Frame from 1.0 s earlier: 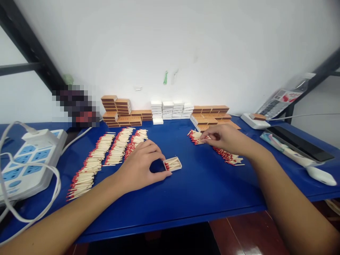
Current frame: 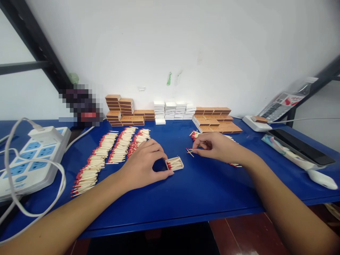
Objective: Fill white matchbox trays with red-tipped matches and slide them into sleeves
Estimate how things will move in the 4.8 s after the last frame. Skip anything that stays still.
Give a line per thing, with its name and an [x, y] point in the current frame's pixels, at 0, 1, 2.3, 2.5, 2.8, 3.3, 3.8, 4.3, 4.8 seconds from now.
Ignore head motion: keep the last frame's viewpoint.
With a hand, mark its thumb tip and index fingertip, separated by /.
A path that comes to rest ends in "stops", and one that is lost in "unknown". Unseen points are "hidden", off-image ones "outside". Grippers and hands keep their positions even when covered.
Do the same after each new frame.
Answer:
few red-tipped matches: [190, 152] [188, 151] [189, 156] [184, 157] [176, 165] hidden hidden hidden hidden
left hand: [173, 173]/[169, 164] [174, 174]/[169, 165] [173, 173]/[168, 165] [173, 173]/[169, 165] [174, 172]/[169, 164] [174, 172]/[169, 164] [172, 169]/[172, 168] stops
right hand: [192, 152]/[197, 153] [189, 154]/[196, 156] [192, 156]/[198, 159] [187, 157]/[192, 160] [180, 165]/[184, 169] [177, 162]/[180, 164] [180, 160]/[182, 162] [179, 159]/[178, 160] [178, 161]/[179, 162]

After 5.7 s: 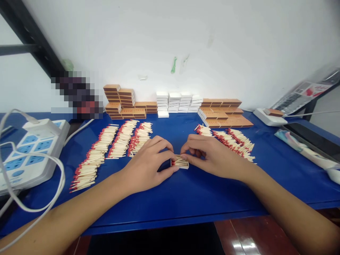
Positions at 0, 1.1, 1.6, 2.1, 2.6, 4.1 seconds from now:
white matchbox tray with matches: [180, 162] [179, 163] [179, 163] [179, 163] [179, 162] [177, 156]
red-tipped match: hidden hidden hidden hidden [206, 143] [177, 155]
left hand: [178, 167]/[178, 163] [179, 167]/[175, 162] [177, 167]/[176, 164] [177, 165]/[177, 165] [176, 167]/[176, 157] [177, 164]/[172, 154]
right hand: [183, 156]/[182, 158] [183, 163]/[189, 165] [184, 163]/[183, 165] [209, 129]/[208, 131] [206, 144]/[213, 146] [181, 156]/[182, 158]

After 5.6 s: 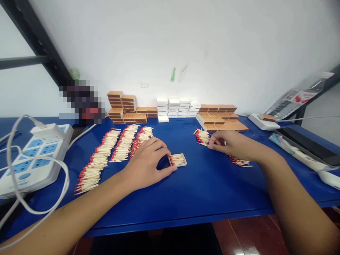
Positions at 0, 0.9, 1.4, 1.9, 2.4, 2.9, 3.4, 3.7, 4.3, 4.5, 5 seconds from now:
red-tipped match: [205, 145] [200, 144] [182, 159] [179, 163] hidden hidden hidden hidden hidden hidden hidden
left hand: [176, 167]/[171, 162] [177, 167]/[171, 162] [176, 166]/[171, 159] [178, 167]/[172, 159] [178, 167]/[172, 160] [177, 167]/[173, 158] [173, 160]/[176, 155] [174, 160]/[177, 156] [175, 160]/[176, 162] [175, 161]/[177, 162] [177, 169]/[175, 160]
right hand: [207, 147]/[212, 149] [201, 144]/[207, 147] [188, 157]/[191, 160] [184, 161]/[188, 165] [185, 157]/[187, 161] [184, 161]/[182, 165] [186, 157]/[185, 160] [185, 159]/[185, 161] [186, 160]/[184, 162] [186, 156]/[184, 159] [186, 152]/[184, 154]

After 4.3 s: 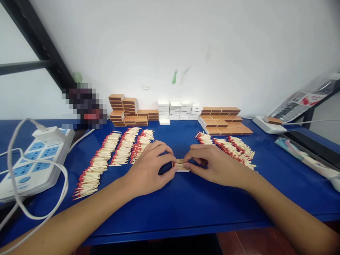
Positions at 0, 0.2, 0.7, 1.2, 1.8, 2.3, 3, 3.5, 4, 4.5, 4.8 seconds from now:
white matchbox tray with matches: [182, 166] [182, 165] [180, 165] [178, 170] [176, 168] [161, 141] [158, 139] [161, 141] hidden hidden hidden
brown matchbox sleeve: [153, 111] [153, 111] [153, 111] [153, 111] [144, 114] [177, 138] [173, 137] [171, 137] [158, 145] [230, 115] [236, 122]
left hand: [176, 165]/[178, 166] [177, 166]/[178, 167] [178, 173]/[176, 165] [176, 177]/[172, 169] [174, 175]/[170, 167] [159, 147]/[156, 144] [157, 146]/[153, 139] [160, 149]/[157, 140] [165, 154]/[160, 137] [165, 152]/[164, 143] [164, 152]/[165, 147]
right hand: [187, 164]/[186, 167] [188, 160]/[186, 163] [188, 156]/[186, 158] [145, 125]/[147, 119] [144, 117]/[146, 117] [180, 143]/[180, 137] [174, 145]/[172, 135] [173, 144]/[169, 132] [158, 153]/[149, 139] [225, 109]/[228, 109] [235, 118]/[237, 122]

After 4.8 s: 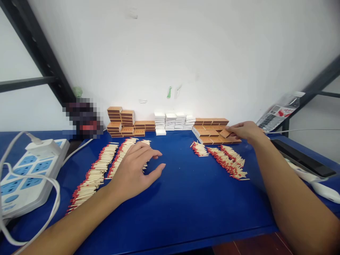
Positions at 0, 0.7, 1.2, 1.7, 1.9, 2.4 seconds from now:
white matchbox tray: [161, 132] [161, 132] [161, 132] [164, 140] [166, 166] [177, 169]
left hand: [163, 164]/[163, 158] [161, 163]/[164, 160] [161, 164]/[163, 164] [159, 162]/[160, 158] [166, 175]/[165, 157] [171, 181]/[173, 167]
right hand: [225, 129]/[228, 132] [219, 136]/[223, 131] [210, 124]/[209, 125] [168, 143]/[167, 145] [174, 167]/[174, 167] [237, 145]/[240, 148]

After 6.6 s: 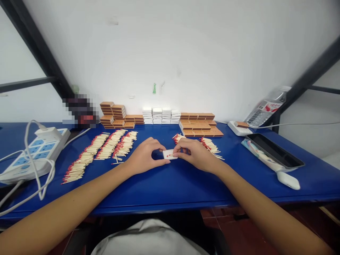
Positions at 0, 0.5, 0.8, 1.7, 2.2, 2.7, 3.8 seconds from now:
white matchbox tray: [170, 154] [171, 158] [174, 162] [176, 165] [178, 168] [177, 168] [181, 172]
red-tipped match: hidden hidden hidden [210, 166] [208, 170] [208, 168] [181, 175]
left hand: [170, 163]/[167, 154] [170, 166]/[169, 157] [173, 171]/[171, 161] [175, 173]/[174, 163] [177, 177]/[176, 165] [176, 176]/[174, 165] [180, 183]/[176, 171]
right hand: [174, 154]/[175, 156] [185, 147]/[185, 148] [224, 159]/[225, 162] [212, 165]/[215, 170] [211, 168]/[214, 173] [212, 166]/[217, 172] [192, 167]/[193, 172]

